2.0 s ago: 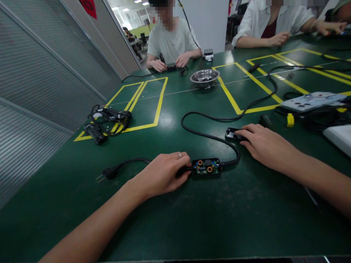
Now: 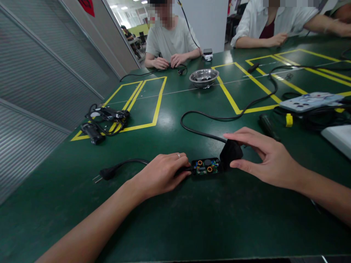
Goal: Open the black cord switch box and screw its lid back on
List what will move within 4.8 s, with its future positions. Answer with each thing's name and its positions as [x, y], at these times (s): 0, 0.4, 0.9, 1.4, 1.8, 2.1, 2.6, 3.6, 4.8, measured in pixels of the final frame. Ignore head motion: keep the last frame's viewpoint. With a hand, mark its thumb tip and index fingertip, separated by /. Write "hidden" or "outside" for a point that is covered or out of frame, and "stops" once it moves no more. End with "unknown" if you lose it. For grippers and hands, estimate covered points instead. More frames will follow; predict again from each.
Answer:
black switch box lid: [231, 153] [228, 154] [209, 161] [205, 164] [213, 164] stops
black switch box base: [206, 172] [206, 173] [206, 173] [205, 172] [213, 172] [213, 172] hidden hidden hidden
circuit board with black power cord: [206, 166] [206, 166] [198, 167] hidden hidden hidden hidden hidden hidden
long green-handled screwdriver: [275, 138] [275, 138] [275, 138] [275, 138] [275, 138] [283, 148] [272, 135] [288, 108] [275, 119]
small black screw: hidden hidden hidden [227, 135] [227, 135] [227, 135] [227, 135] [226, 136] [219, 154]
left hand: [188, 171]/[189, 170] [187, 172]/[188, 170] [187, 172]/[188, 170] [187, 173]/[188, 167] [215, 187]/[223, 158] [207, 178]/[220, 161] [202, 177]/[220, 167] [204, 179]/[219, 169] [208, 178]/[221, 168]
right hand: [232, 165]/[224, 136] [230, 166]/[220, 134] [220, 173]/[207, 152] [214, 176]/[200, 163] [260, 119]/[270, 113] [258, 133]/[269, 129] [266, 109]/[260, 115] [299, 96]/[311, 85] [283, 104]/[277, 102]

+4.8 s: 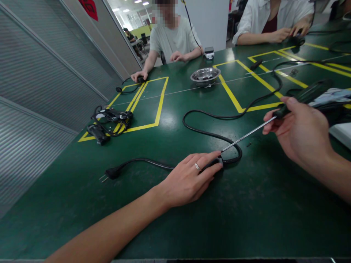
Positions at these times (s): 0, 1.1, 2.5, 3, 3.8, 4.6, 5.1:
right hand: [286, 101]/[280, 99] [286, 103]/[281, 99] [287, 99]/[290, 98] [291, 98]/[288, 96] [298, 98]/[285, 105] [296, 106]/[283, 99] [296, 99]/[284, 106]

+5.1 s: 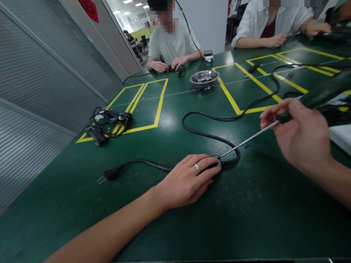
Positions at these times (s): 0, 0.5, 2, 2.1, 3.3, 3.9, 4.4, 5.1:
long green-handled screwdriver: [279, 121] [301, 111] [256, 128] [254, 129] [252, 131] [257, 128] [255, 132] [261, 132]
small black screw: [247, 146] [247, 146] [197, 163] [197, 165] [196, 165] [200, 166] [198, 166] hidden
right hand: [293, 101]/[281, 109] [321, 84]/[303, 100] [267, 115]/[254, 119] [263, 117]/[251, 120] [265, 118]/[251, 122] [271, 116]/[257, 119] [258, 129]/[254, 124] [255, 128]/[251, 134]

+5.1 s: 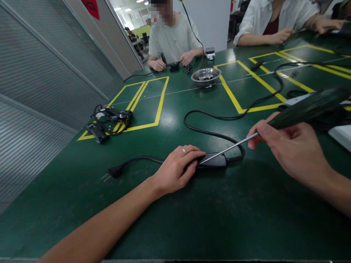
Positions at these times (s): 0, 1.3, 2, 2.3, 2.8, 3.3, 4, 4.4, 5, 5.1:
black switch box lid: [212, 160] [206, 158] [105, 157] [103, 154] [119, 148] [206, 142] [253, 119] [248, 114] [246, 124] [246, 124]
black switch box base: [212, 167] [212, 168] [106, 163] [103, 160] [105, 160] [106, 160] [114, 158] stops
circuit board with black power cord: hidden hidden hidden hidden hidden [106, 156] [112, 154] [112, 155] [97, 144] [95, 143]
long green-handled screwdriver: [263, 131] [277, 154] [275, 155] [277, 155] [286, 141] stops
left hand: [196, 164]/[207, 155] [207, 170]/[211, 150] [114, 157]/[114, 149] [111, 157]/[113, 148] [127, 150]/[129, 140] [195, 154]/[196, 137] [115, 159]/[114, 147] [115, 160]/[119, 149] [105, 144]/[102, 144] [102, 143]/[99, 144]
right hand: [257, 127]/[253, 133] [253, 136]/[262, 137] [254, 134]/[263, 134] [256, 133]/[265, 135] [237, 137]/[240, 128] [211, 137]/[207, 134] [261, 105]/[248, 110] [252, 104]/[242, 108] [197, 155]/[191, 138] [173, 166]/[164, 151]

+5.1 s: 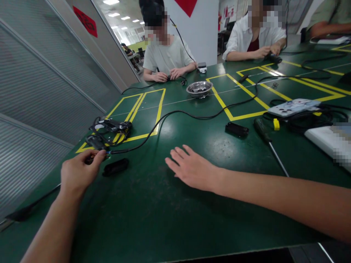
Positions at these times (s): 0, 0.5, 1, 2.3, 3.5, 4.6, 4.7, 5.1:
black switch box base: [116, 167] [117, 166] [187, 147] [203, 172] stops
circuit board with black power cord: [99, 155] [97, 156] [106, 151] [201, 165] stops
left hand: [105, 154]/[101, 155] [101, 154]/[99, 156] [121, 156]/[106, 145] [205, 179]/[199, 158] [200, 178]/[202, 162] [184, 172]/[190, 169] stops
right hand: [174, 172]/[165, 158] [127, 174]/[124, 164] [192, 153]/[189, 149] [221, 164]/[211, 160] [222, 165]/[220, 167] [225, 151]/[221, 145] [230, 140]/[228, 132] [235, 138]/[235, 137]

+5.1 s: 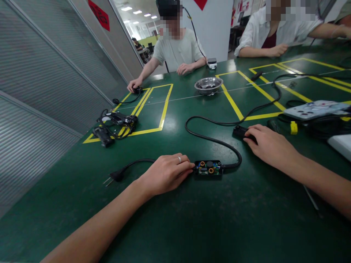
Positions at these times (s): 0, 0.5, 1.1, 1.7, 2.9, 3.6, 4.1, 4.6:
black switch box lid: [245, 134] [244, 135] [245, 134] [247, 126] [230, 154] [227, 159] [221, 158] [209, 164]
right hand: [245, 140]/[245, 138] [245, 141]/[246, 141] [246, 140]/[247, 139] [246, 134]/[256, 114] [233, 167]/[224, 135] [229, 174]/[220, 141] [224, 173]/[216, 143] [217, 175]/[205, 161]

